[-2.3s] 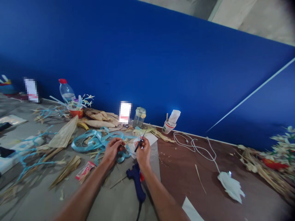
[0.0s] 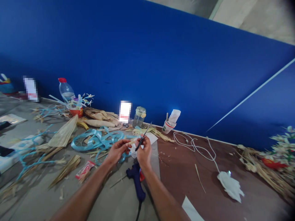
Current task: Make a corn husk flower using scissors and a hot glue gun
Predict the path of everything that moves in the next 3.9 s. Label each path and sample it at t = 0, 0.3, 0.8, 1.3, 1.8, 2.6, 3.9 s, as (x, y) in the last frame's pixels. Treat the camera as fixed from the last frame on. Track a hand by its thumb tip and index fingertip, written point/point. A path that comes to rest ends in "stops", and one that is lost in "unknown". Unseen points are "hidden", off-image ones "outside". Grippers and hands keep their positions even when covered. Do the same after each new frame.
black-handled scissors: (142, 140) (141, 140) (140, 141) (140, 140) (138, 141) (122, 149) (126, 146)
small corn husk piece: (132, 142) (132, 142) (131, 142) (130, 141) (123, 139) (112, 134) (120, 138)
left hand: (130, 144)/(131, 142) (132, 144)/(130, 144) (132, 144)/(129, 145) (129, 143)/(127, 146) (122, 139)/(119, 142) (113, 136)/(110, 140) (120, 139)/(116, 143)
right hand: (137, 141)/(140, 135) (137, 141)/(141, 135) (136, 142)/(139, 136) (134, 142)/(137, 136) (133, 143)/(134, 139) (120, 154)/(118, 154) (129, 147)/(122, 149)

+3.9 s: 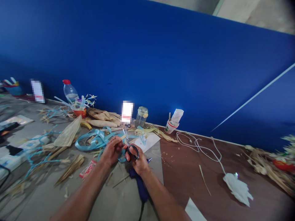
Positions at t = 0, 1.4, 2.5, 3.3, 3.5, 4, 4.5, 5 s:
black-handled scissors: (129, 146) (137, 142) (138, 141) (138, 142) (138, 142) (140, 141) (127, 147) (127, 147)
small corn husk piece: (123, 138) (128, 142) (133, 142) (133, 141) (133, 141) (132, 140) (124, 140) (124, 140)
left hand: (122, 139)/(119, 143) (127, 139)/(124, 139) (133, 145)/(130, 146) (133, 144)/(130, 147) (134, 144)/(130, 144) (131, 143)/(128, 144) (125, 139)/(123, 141) (125, 140)/(122, 141)
right hand: (131, 147)/(125, 149) (131, 144)/(136, 138) (132, 145)/(136, 138) (133, 145)/(137, 138) (133, 144)/(137, 138) (133, 143)/(137, 137) (124, 153)/(126, 144) (123, 153)/(125, 144)

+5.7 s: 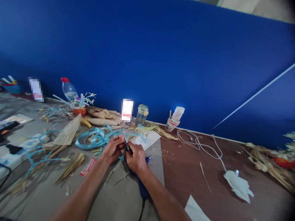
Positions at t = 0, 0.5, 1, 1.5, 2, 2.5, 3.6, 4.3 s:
black-handled scissors: (127, 145) (127, 145) (131, 144) (141, 139) (136, 141) (126, 148) stops
small corn husk piece: (124, 138) (124, 138) (127, 141) (132, 141) (127, 141) (118, 135) (118, 133) (116, 131)
left hand: (126, 139)/(123, 141) (125, 139)/(123, 141) (126, 139)/(124, 140) (133, 146)/(130, 146) (128, 139)/(125, 141) (120, 136)/(119, 136) (119, 135)/(118, 134) (117, 133)/(114, 130)
right hand: (126, 150)/(126, 142) (127, 151)/(125, 143) (127, 147)/(127, 142) (136, 141)/(139, 134) (131, 144)/(134, 138) (122, 153)/(122, 148) (121, 151)/(119, 151) (121, 152)/(120, 152)

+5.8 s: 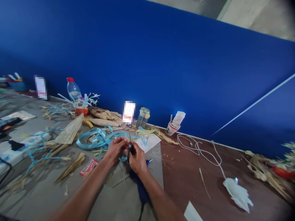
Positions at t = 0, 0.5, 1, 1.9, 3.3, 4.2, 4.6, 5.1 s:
black-handled scissors: (130, 145) (127, 147) (128, 147) (127, 147) (125, 148) (127, 154) stops
small corn husk piece: (127, 142) (125, 140) (125, 139) (125, 139) (123, 136) (129, 138) (130, 143) (130, 140)
left hand: (129, 139)/(127, 142) (126, 138)/(124, 141) (128, 138)/(125, 141) (126, 138)/(124, 141) (127, 139)/(126, 140) (132, 142)/(129, 143) (134, 144)/(131, 147) (130, 140)/(127, 143)
right hand: (126, 150)/(127, 143) (125, 153)/(124, 151) (128, 153)/(125, 151) (128, 153)/(124, 150) (123, 152)/(125, 148) (128, 137)/(130, 140) unknown

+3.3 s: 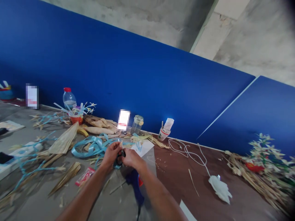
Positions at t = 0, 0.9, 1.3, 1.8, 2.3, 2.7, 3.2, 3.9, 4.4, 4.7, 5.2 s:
small corn husk piece: (120, 142) (125, 144) (127, 148) (127, 145) (127, 147) (126, 148) (127, 148) (128, 146) (126, 146) stops
left hand: (124, 145)/(123, 146) (129, 147)/(126, 149) (130, 149)/(128, 152) (127, 146)/(124, 149) (127, 146)/(126, 148) (127, 147)/(124, 148) (128, 148)/(125, 150) (127, 147)/(126, 146) (126, 146)/(124, 148) stops
right hand: (120, 158)/(121, 155) (125, 143)/(126, 146) unknown

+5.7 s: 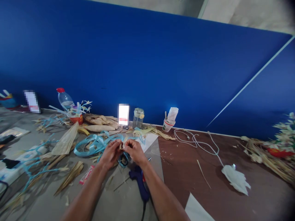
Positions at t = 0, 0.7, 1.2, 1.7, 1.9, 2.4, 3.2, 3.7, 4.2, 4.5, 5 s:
small corn husk piece: (123, 144) (124, 142) (125, 142) (125, 142) (125, 142) (127, 141) (127, 143) (123, 142) (117, 141) stops
thin stem with blue-wrapped branches: hidden hidden hidden hidden hidden hidden hidden hidden (131, 137) (132, 129) (134, 122)
left hand: (122, 140)/(121, 144) (123, 140)/(122, 143) (118, 138)/(117, 137) (113, 132)/(114, 133) (113, 135)/(112, 133) (108, 132)/(109, 131) (127, 144)/(126, 143) (120, 141)/(119, 143) (117, 140)/(116, 143) stops
right hand: (125, 147)/(127, 149) (123, 146)/(125, 148) (126, 143)/(128, 144) (126, 142)/(128, 144) (127, 142)/(128, 144) (129, 141)/(130, 143) (127, 141)/(127, 144) (130, 142)/(127, 143) (132, 136)/(131, 137) (136, 128)/(135, 130) (153, 115)/(151, 118)

